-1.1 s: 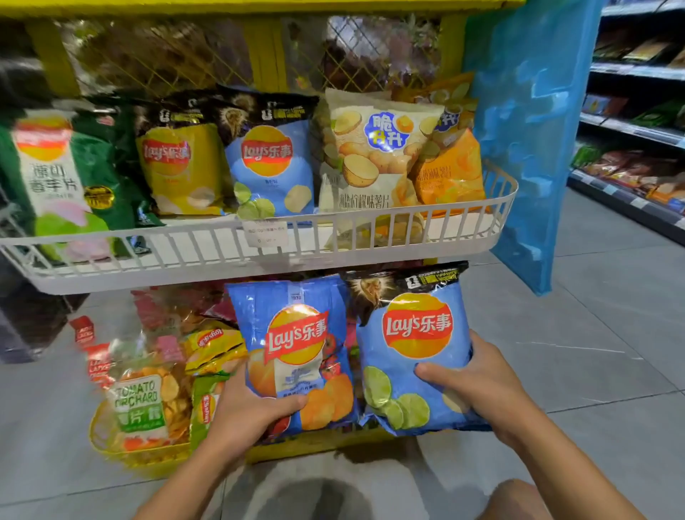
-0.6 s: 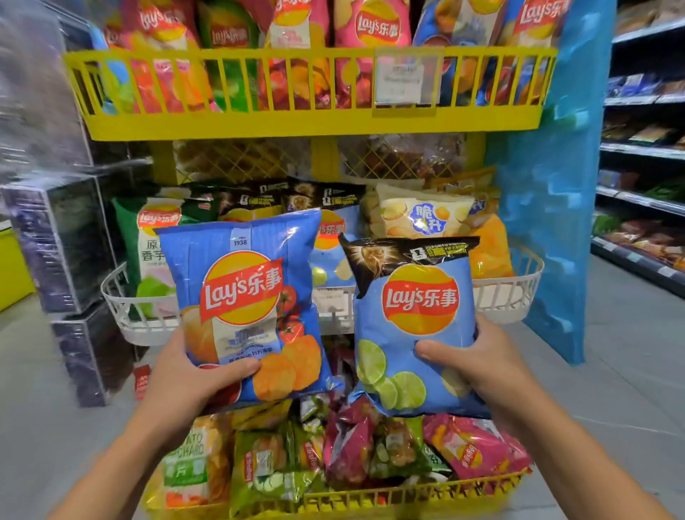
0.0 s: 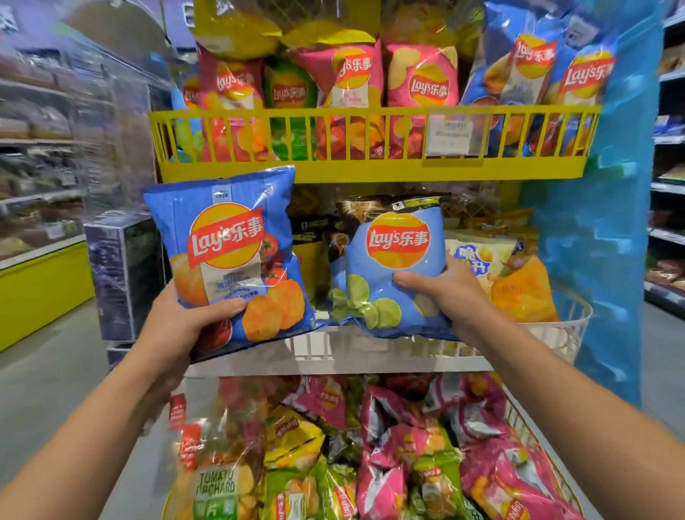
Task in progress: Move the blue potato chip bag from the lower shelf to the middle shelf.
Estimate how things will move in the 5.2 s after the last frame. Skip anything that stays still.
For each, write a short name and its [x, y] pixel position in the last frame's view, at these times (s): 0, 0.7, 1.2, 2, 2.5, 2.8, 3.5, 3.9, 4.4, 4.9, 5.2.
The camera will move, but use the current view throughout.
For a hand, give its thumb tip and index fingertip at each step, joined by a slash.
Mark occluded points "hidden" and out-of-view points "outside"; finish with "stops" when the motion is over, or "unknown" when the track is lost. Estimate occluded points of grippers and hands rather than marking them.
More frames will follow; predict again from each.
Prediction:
blue Lay's tomato meat sauce chip bag: [231, 261] [231, 265] [217, 273] [210, 277] [222, 274] [228, 276] [293, 263] [348, 246] [369, 294] stops
light blue Lay's lime chip bag: [396, 265] [365, 272] [363, 293] [365, 295] [364, 293] [367, 288] [367, 288] [367, 288] hidden hidden hidden
left hand: [246, 308]/[234, 266] [237, 313]/[231, 276] [224, 320]/[216, 282] [219, 325]/[215, 283] [232, 326]/[228, 282] [240, 326]/[234, 282] [302, 303]/[287, 270] [353, 295]/[332, 267] [365, 324]/[348, 307] [359, 317]/[367, 266] [360, 310]/[368, 258]
right hand: [391, 280]/[400, 261] [358, 285]/[371, 270] [361, 309]/[376, 305] [362, 303]/[398, 280] [377, 287]/[392, 287] [360, 299]/[356, 324] [377, 311]/[372, 303] [432, 333]/[423, 323] [439, 335]/[435, 317] [392, 322]/[391, 265] [379, 310]/[382, 255]

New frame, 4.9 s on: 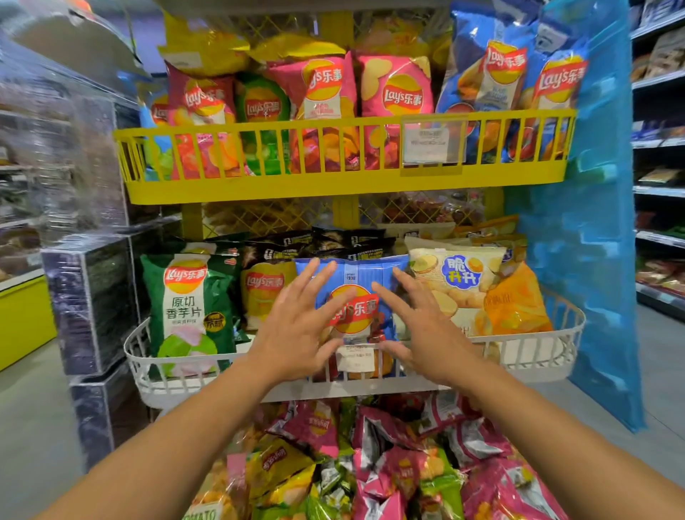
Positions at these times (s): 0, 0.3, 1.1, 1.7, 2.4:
cream potato chip bag with blue logo: [455, 295] [455, 295] [455, 295] [442, 300] [443, 300]
left hand: [342, 336]/[348, 281] [344, 329]/[350, 273] [360, 333]/[352, 270] [379, 320]/[366, 280] [500, 308]/[491, 271]
right hand: [377, 340]/[373, 279] [363, 327]/[364, 269] [368, 324]/[368, 271] [437, 309]/[433, 268] [533, 286]/[538, 294]

